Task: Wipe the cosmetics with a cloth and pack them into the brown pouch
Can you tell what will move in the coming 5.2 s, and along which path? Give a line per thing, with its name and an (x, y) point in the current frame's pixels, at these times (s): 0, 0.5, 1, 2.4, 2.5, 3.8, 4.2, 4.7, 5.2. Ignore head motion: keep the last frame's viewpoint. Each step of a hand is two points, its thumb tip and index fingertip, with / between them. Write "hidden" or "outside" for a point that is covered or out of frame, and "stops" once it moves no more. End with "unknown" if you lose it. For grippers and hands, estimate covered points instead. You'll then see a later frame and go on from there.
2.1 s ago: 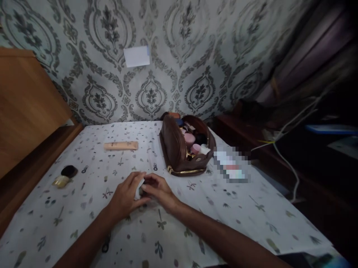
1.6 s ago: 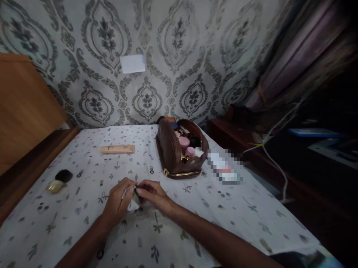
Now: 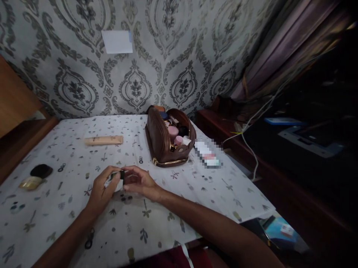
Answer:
white cloth: (117, 184) (117, 184) (117, 185) (115, 181) (113, 180) (114, 184) (113, 180) (112, 177) (111, 178)
left hand: (120, 172)/(122, 175) (117, 170)/(120, 171) (130, 183)/(127, 170) (119, 173)/(122, 171) (117, 171)/(120, 171) (112, 171)/(118, 176) (113, 175)/(115, 164) (127, 181)/(116, 164) (112, 172)/(116, 166)
right hand: (123, 190)/(122, 171) (120, 194)/(120, 176) (125, 178)/(125, 178) (122, 187)/(122, 174) (120, 195)/(122, 175) (126, 176)/(123, 179) (128, 176)/(126, 171) (127, 175)/(123, 175) (127, 177)/(124, 169)

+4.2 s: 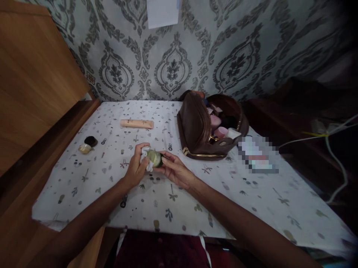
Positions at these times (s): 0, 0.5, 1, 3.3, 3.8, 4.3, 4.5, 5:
green jar with dark lid: (155, 159) (153, 157) (155, 160) (235, 149) (246, 108) (225, 117) (220, 120) hidden
left hand: (148, 155)/(149, 146) (159, 164)/(149, 146) (147, 153)/(149, 148) unknown
right hand: (162, 159)/(159, 154) (161, 158)/(155, 157) (160, 160)/(156, 152) (229, 157)/(230, 136) (242, 115)/(246, 100) (224, 122)/(219, 110) (217, 126)/(214, 113) (222, 121)/(221, 123)

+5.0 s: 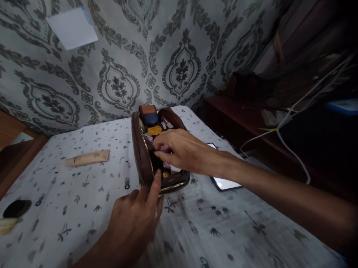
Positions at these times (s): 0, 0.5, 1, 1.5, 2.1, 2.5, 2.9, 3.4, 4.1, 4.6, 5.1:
white cloth: hidden hidden hidden (83, 238) outside (61, 228) (82, 211) (89, 208) (89, 220) (90, 232) (88, 236)
small pale yellow jar: (7, 225) (7, 225) (7, 225) (7, 225) (47, 228) (77, 230) (102, 213) (103, 207) (101, 215) hidden hidden
left hand: (155, 193)/(159, 171) (155, 196)/(160, 171) (127, 222)/(131, 200) (75, 244)/(85, 228) outside (54, 233)/(70, 218) (86, 206)/(91, 197) (83, 215)/(99, 189) (94, 223)/(101, 197) (93, 239)/(95, 214) (88, 235)/(97, 220)
right hand: (159, 152)/(158, 154) (162, 148)/(162, 153) (156, 170)/(156, 175) (72, 257)/(80, 262) outside (72, 250)/(80, 220) (78, 234)/(92, 207) (82, 224)/(100, 200) (76, 237)/(88, 225) (83, 228)/(91, 217) (78, 234)/(90, 226)

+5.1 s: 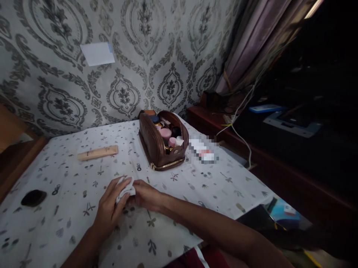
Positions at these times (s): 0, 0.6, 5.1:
left hand: (126, 192)/(132, 179) (123, 191)/(125, 174) (125, 186)/(122, 183)
right hand: (122, 187)/(123, 190) (130, 181)/(127, 182) (158, 110)/(158, 114)

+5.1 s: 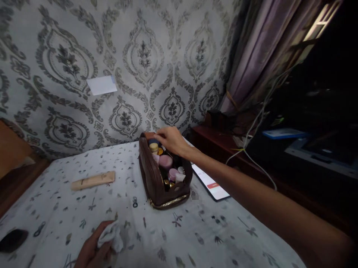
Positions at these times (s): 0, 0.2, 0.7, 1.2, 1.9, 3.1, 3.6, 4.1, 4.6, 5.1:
white cloth: (111, 236) (110, 232) (62, 229) (80, 228) (108, 227) (108, 237) (114, 234) (108, 238) (102, 236) (107, 231)
small black round jar: (13, 240) (13, 240) (13, 240) (61, 228) (121, 212) (123, 219) (126, 215) (122, 219) (120, 219) (120, 216)
left hand: (113, 232)/(112, 222) (111, 233)/(114, 218) (60, 235)/(69, 214) (16, 240)/(8, 232) (116, 231)/(120, 204) (114, 234)/(121, 218) (120, 236)/(120, 207) (119, 236)/(120, 216) (113, 234)/(115, 222) (114, 230)/(116, 206)
right hand: (154, 138)/(155, 142) (136, 176)/(147, 185) (94, 249)/(107, 258) (90, 266)/(107, 266) (119, 229)/(116, 219) (116, 241)/(118, 209) (120, 230)/(123, 212) (119, 234)/(117, 220) (121, 227)/(112, 230) (112, 242)/(117, 218)

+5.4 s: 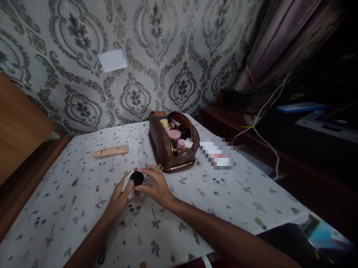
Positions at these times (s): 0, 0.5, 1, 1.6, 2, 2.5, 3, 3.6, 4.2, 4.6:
right hand: (133, 188)/(135, 172) (133, 189)/(135, 174) (135, 188)/(135, 175) (134, 189)/(135, 174) (132, 190)/(133, 173) (132, 192)/(136, 168) (133, 189)/(137, 167) (134, 184)/(135, 175) (136, 180)/(137, 173) (134, 184)/(134, 184)

